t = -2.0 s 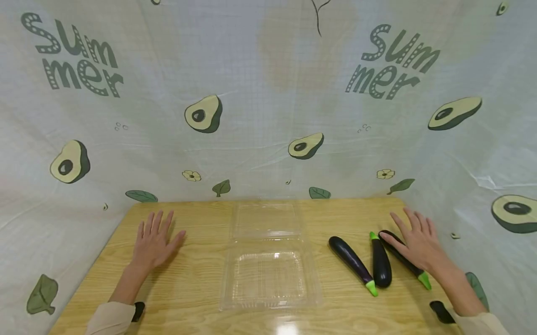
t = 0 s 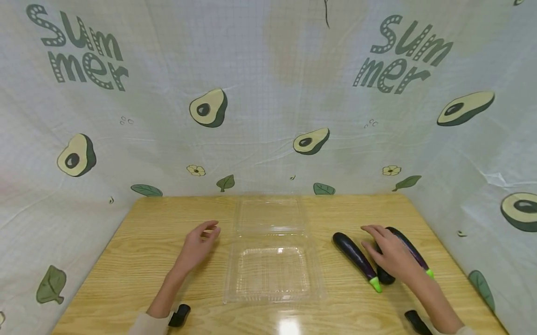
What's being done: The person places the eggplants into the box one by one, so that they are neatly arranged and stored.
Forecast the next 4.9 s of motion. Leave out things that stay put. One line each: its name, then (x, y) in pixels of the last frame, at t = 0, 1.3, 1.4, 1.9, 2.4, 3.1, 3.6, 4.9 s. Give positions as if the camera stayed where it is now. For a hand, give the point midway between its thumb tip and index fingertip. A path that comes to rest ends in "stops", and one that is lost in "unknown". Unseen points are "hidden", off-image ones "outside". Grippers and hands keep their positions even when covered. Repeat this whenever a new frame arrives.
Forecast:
dark purple eggplant: (356, 258) (354, 257) (353, 257) (351, 253) (348, 247) (335, 238) (319, 235) (273, 266)
left hand: (217, 228) (233, 239) stops
right hand: (366, 240) (352, 251) (351, 251) (350, 247) (347, 242) (335, 234) (317, 233) (267, 270)

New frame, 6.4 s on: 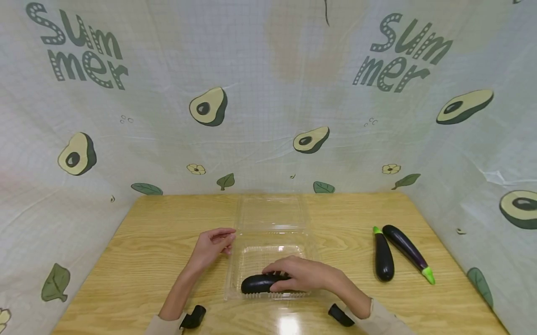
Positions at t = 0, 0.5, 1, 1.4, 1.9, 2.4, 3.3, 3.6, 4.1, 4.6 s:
right hand: (266, 287) (279, 273) (299, 262) (318, 251) (341, 247) (360, 250) (384, 261) (388, 266) (388, 268) (379, 269)

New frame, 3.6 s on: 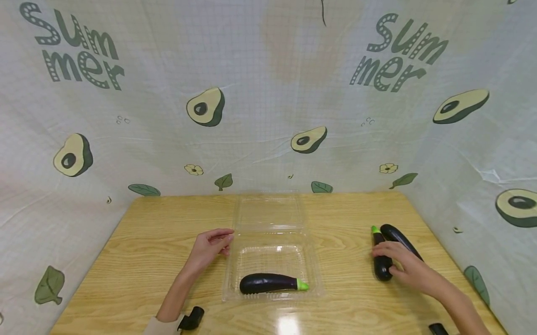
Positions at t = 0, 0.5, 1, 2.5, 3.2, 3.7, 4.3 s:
dark purple eggplant: (381, 257) (378, 255) (375, 255) (351, 243) (334, 236) (318, 231) (296, 236)
right hand: (386, 265) (386, 267) (377, 268) (349, 245) (333, 238) (318, 234) (293, 239)

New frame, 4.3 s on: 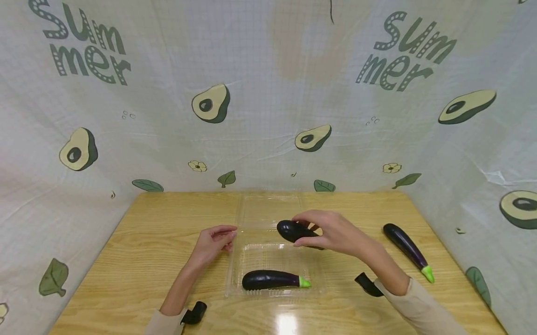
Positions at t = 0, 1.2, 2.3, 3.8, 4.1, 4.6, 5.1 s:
dark purple eggplant: (300, 234) (271, 256) (270, 263) stops
right hand: (296, 237) (261, 260) (261, 266) (300, 247) (311, 243) (330, 240) (351, 237)

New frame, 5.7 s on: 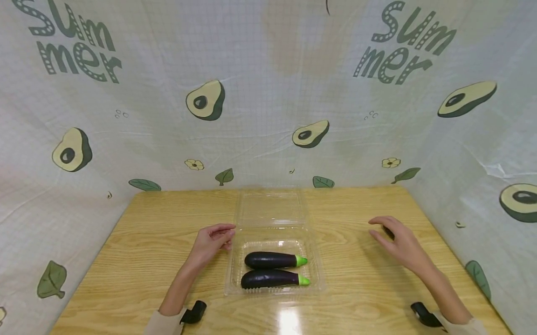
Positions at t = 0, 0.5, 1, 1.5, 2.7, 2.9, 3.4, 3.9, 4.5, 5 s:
dark purple eggplant: (391, 234) (401, 237) (405, 240) (404, 245) (382, 235) (376, 232) (359, 228) (339, 223) (315, 223) (293, 229)
right hand: (375, 231) (389, 233) (398, 236) (404, 239) (386, 231) (379, 228) (362, 224) (343, 221) (317, 222) (293, 230)

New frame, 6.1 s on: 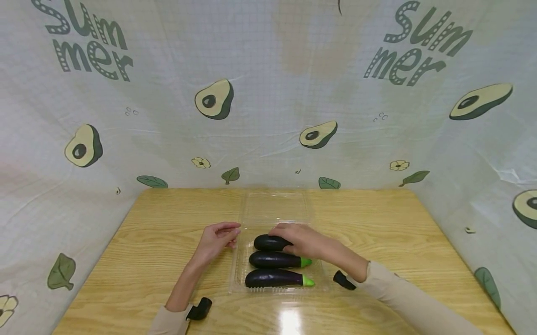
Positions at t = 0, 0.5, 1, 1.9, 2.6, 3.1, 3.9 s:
left hand: (240, 231) (239, 232) (238, 231) (235, 214) (238, 209) stops
right hand: (277, 247) (277, 248) (283, 242) (313, 215) (316, 206) stops

